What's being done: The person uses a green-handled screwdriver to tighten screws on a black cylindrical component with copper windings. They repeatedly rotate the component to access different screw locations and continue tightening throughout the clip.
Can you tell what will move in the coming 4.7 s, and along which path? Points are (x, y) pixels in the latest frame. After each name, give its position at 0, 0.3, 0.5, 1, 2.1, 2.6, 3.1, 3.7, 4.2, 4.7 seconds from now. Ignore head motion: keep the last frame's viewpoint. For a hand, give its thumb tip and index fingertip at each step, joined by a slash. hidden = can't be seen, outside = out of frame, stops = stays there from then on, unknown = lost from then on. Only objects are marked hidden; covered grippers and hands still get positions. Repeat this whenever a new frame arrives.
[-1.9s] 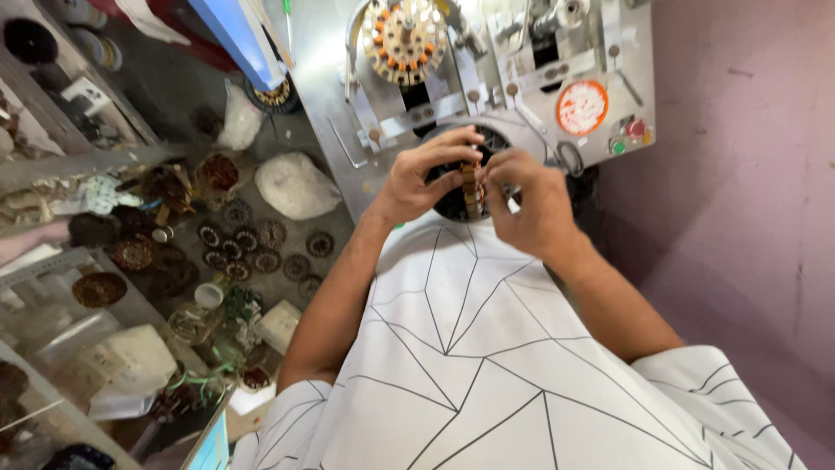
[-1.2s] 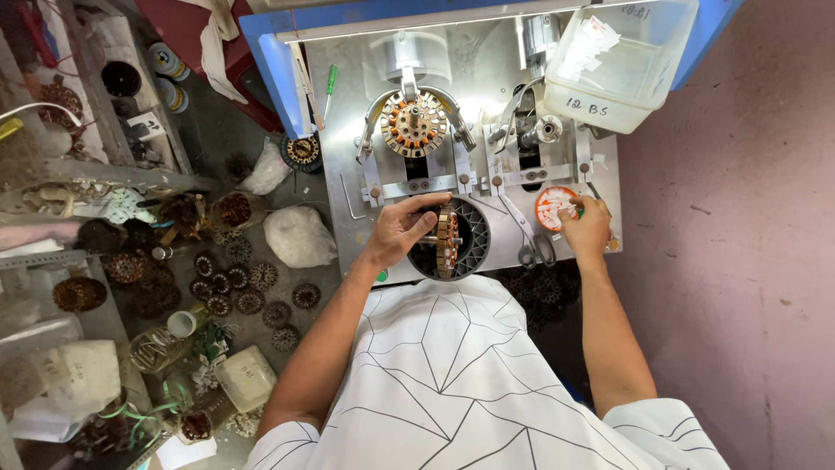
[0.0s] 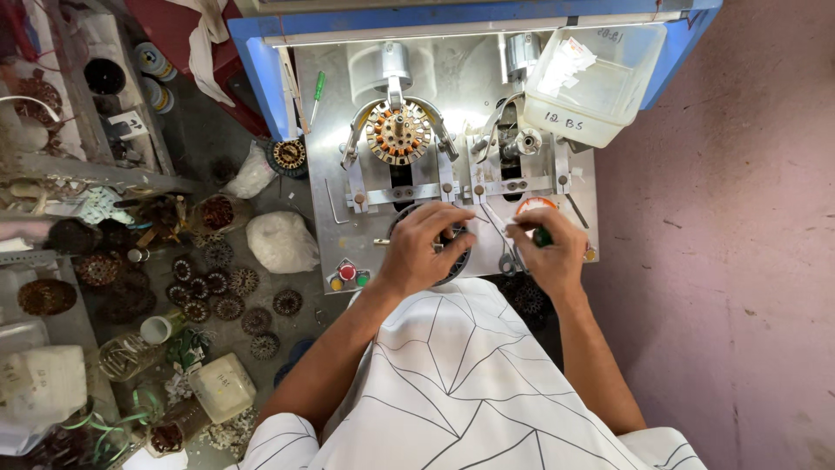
green-handled screwdriver: (540, 239) (521, 265) (522, 270) (494, 276) (488, 275) (480, 271) (497, 256) (496, 244) (502, 238) (507, 234)
small white insulation piece: (506, 230) (482, 238) (481, 251) (471, 263) (458, 250) (457, 249) (457, 256) hidden hidden hidden
left hand: (469, 238)/(466, 220) (480, 242)/(477, 231) (476, 254)/(472, 244) (463, 261)/(467, 257) (440, 256)/(456, 232) (443, 250)/(456, 232) (442, 254)/(456, 233) (443, 259)/(459, 232) (433, 220)/(441, 195) (417, 178)/(419, 136)
right hand: (516, 226)/(524, 218) (489, 242)/(491, 236) (487, 252)/(492, 245) (476, 260)/(477, 257) (464, 257)/(466, 250) (461, 256)/(461, 248) (463, 260)/(465, 246) (463, 255)/(470, 243) (471, 236)/(475, 225) (481, 221)/(482, 216)

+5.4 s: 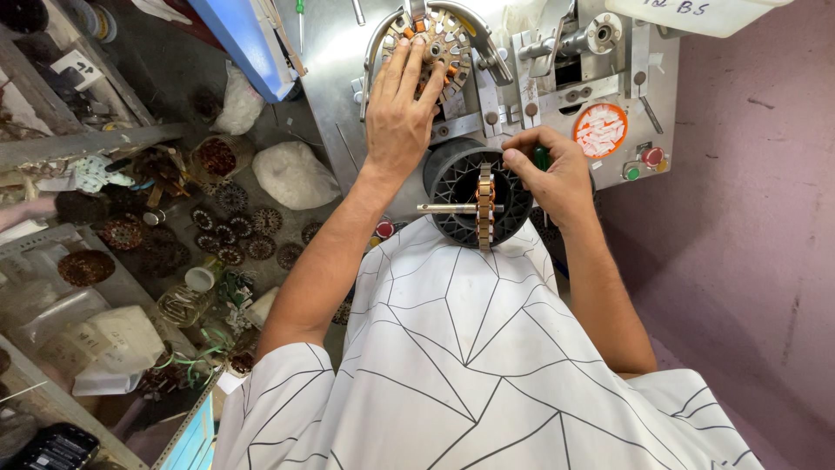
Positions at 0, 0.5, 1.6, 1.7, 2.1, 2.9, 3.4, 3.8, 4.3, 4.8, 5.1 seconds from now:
copper-wound stator with steel shaft: (485, 206) (485, 206) (485, 206) (485, 206) (485, 206) (485, 206) (470, 200) (469, 213) (474, 213) stops
green-handled screwdriver: (541, 164) (542, 165) (541, 170) (540, 170) (542, 171) (542, 170) (584, 151) (572, 199) (556, 231) (553, 242) (541, 255)
round stator with white slots and orange coils: (428, 55) (430, 58) (428, 66) (426, 67) (424, 62) (421, 47) (420, 74) stops
left hand: (431, 96)/(442, 65) (430, 91)/(442, 71) (426, 97)/(443, 70) (425, 96)/(441, 68) (422, 88)/(441, 58) (428, 86)/(439, 47) (495, 240)/(488, 141) (493, 249)/(493, 161) (458, 230)/(490, 183) (457, 220)/(487, 187) (461, 217)/(490, 182)
right hand: (507, 154)/(508, 147) (508, 154)/(509, 148) (508, 156)/(509, 151) (507, 157)/(508, 153) (507, 159)/(509, 154) (511, 161)/(512, 151) (601, 140)/(622, 122) (553, 201)/(618, 171) (525, 226)/(598, 220) (523, 232)/(593, 236) (516, 239)/(578, 256)

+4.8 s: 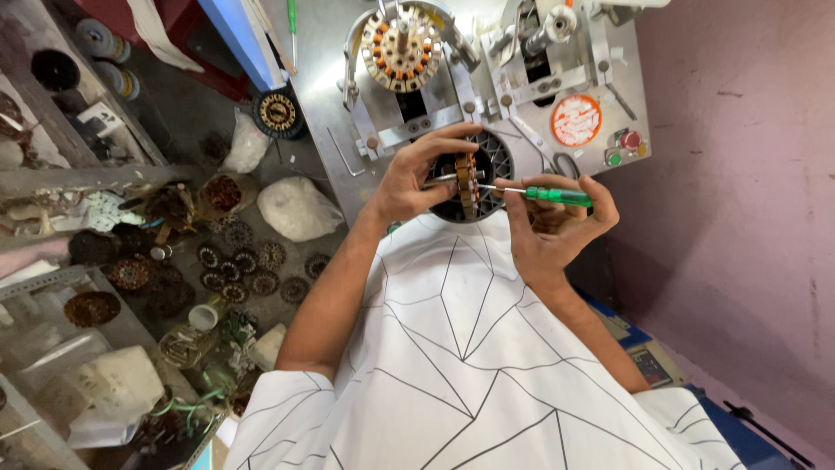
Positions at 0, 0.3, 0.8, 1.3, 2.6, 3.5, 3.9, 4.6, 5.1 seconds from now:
green-handled screwdriver: (540, 193) (530, 205) (533, 175) (537, 193) (536, 161) (611, 149) (595, 155) (552, 210) (546, 204)
left hand: (450, 193)/(474, 152) (453, 188)/(476, 147) (455, 188)/(476, 147) (461, 183)/(475, 157) (471, 183)/(479, 162) (461, 173)/(479, 149) (460, 173)/(476, 151) (503, 188)/(501, 176) (490, 185)/(488, 178)
right hand: (512, 191)/(576, 178) (506, 198)/(563, 194) (507, 177)/(565, 144) (512, 190)/(575, 176) (507, 163)/(553, 140) (596, 142)/(599, 136) (580, 150)/(591, 148) (515, 192)/(516, 183) (503, 191)/(507, 181)

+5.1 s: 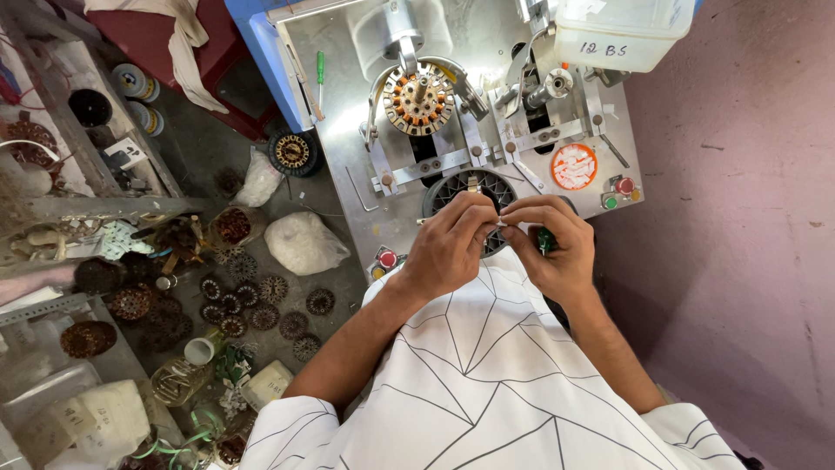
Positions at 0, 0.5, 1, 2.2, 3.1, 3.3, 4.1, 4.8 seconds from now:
green-handled screwdriver: (544, 242) (528, 239) (532, 242) (510, 243) (527, 201) (527, 202) (558, 194) (549, 218)
left hand: (493, 223)/(492, 216) (484, 233)/(492, 221) (459, 226)/(475, 188) (474, 223)/(484, 203) (478, 227)/(487, 199) (475, 226)/(486, 197) (478, 236)/(485, 176) (495, 254)/(484, 173)
right hand: (505, 229)/(509, 220) (500, 230)/(500, 224) (498, 229)/(503, 218) (492, 227)/(491, 216) (493, 221)/(497, 209) (494, 222)/(499, 208) (539, 196)/(553, 164) (524, 219)/(584, 198)

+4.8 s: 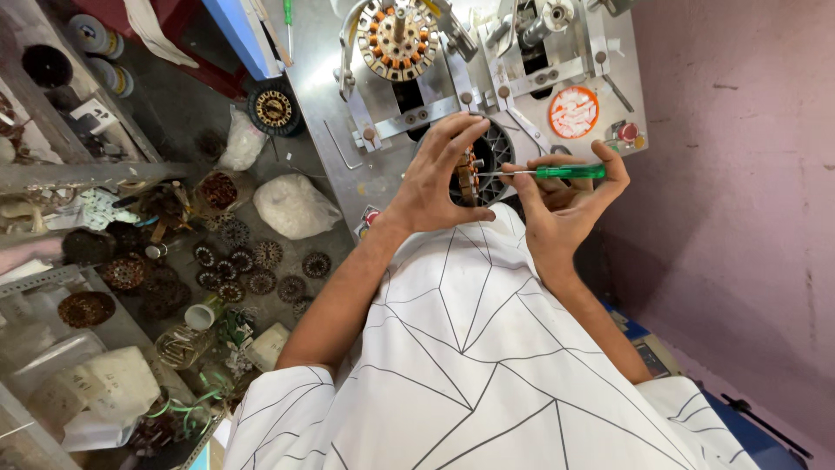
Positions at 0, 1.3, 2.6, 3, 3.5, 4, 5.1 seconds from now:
green-handled screwdriver: (548, 172) (540, 159) (601, 117) (585, 116) (591, 115) (540, 192) (534, 191)
left hand: (490, 214)/(477, 125) (461, 171)/(475, 143) (466, 166)/(477, 137) (465, 169)/(478, 140) (459, 169)/(475, 138) (502, 189)/(505, 174) (426, 130)/(420, 105)
right hand: (521, 176)/(587, 149) (507, 159)/(560, 136) (584, 110)/(587, 103) (574, 121)/(579, 113) (579, 111)/(586, 107) (517, 180)/(519, 174) (500, 179)/(505, 173)

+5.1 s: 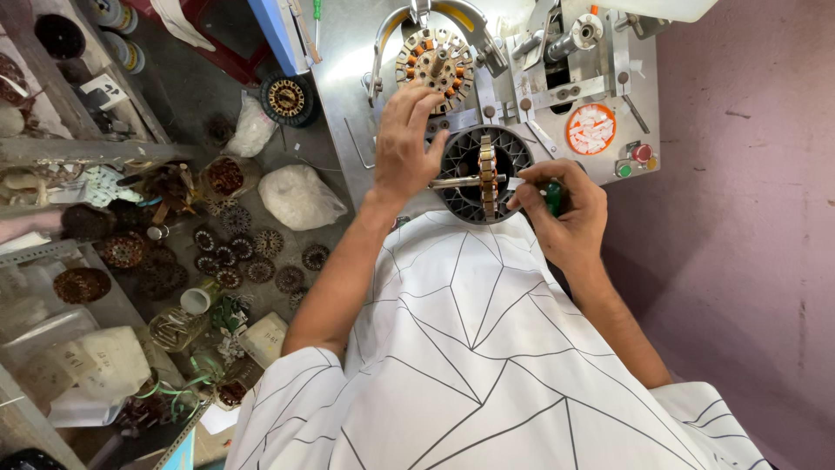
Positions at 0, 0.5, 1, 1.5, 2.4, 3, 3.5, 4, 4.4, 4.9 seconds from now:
copper-wound stator with steel shaft: (488, 176) (488, 176) (488, 176) (488, 176) (481, 182) (480, 179) (477, 187) (470, 190) (471, 184) (479, 173)
green-handled screwdriver: (553, 198) (558, 201) (570, 204) (563, 214) (528, 211) (517, 208) (538, 181) (536, 166) (526, 171) (533, 147)
round stator with white slots and orange coils: (434, 68) (430, 67) (428, 60) (425, 53) hidden hidden hidden hidden hidden (422, 39)
small white insulation piece: (515, 183) (519, 184) (531, 185) (524, 196) (497, 188) (494, 184) (496, 189) hidden hidden hidden
left hand: (447, 129)/(443, 104) (438, 105)/(445, 87) (432, 97)/(443, 79) (427, 85)/(441, 67) (481, 195)/(493, 163) (479, 185)/(494, 161) (480, 189)/(491, 161) (480, 193)/(489, 158) (477, 186)/(486, 153) (467, 176)/(461, 141)
right hand: (519, 185)/(525, 178) (526, 185)/(531, 181) (538, 186)/(545, 183) (526, 199)/(534, 194) (501, 193)/(507, 186) (499, 191)/(501, 183) (502, 193)/(504, 179) (500, 187)/(503, 172) (497, 182)/(503, 166) (538, 156)/(531, 127)

